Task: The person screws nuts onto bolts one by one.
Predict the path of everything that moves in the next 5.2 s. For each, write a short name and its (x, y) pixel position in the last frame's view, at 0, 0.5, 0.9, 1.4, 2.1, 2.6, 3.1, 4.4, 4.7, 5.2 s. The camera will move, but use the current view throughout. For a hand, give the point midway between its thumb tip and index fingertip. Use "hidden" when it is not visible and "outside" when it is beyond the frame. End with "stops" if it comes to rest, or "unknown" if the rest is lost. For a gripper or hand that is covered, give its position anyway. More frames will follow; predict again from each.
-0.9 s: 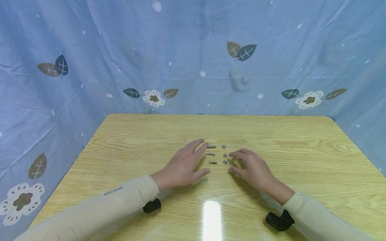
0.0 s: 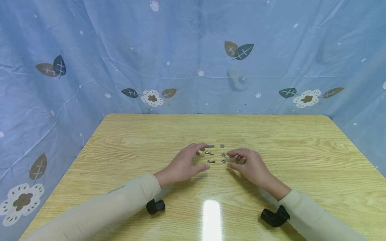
left hand: (209, 156) (209, 160) (209, 160) (209, 162) (210, 163) (210, 164) (210, 164) (214, 161) stops
right hand: (229, 161) (228, 160) (226, 161) (225, 161) (222, 161) (222, 161) (222, 162) (221, 160) stops

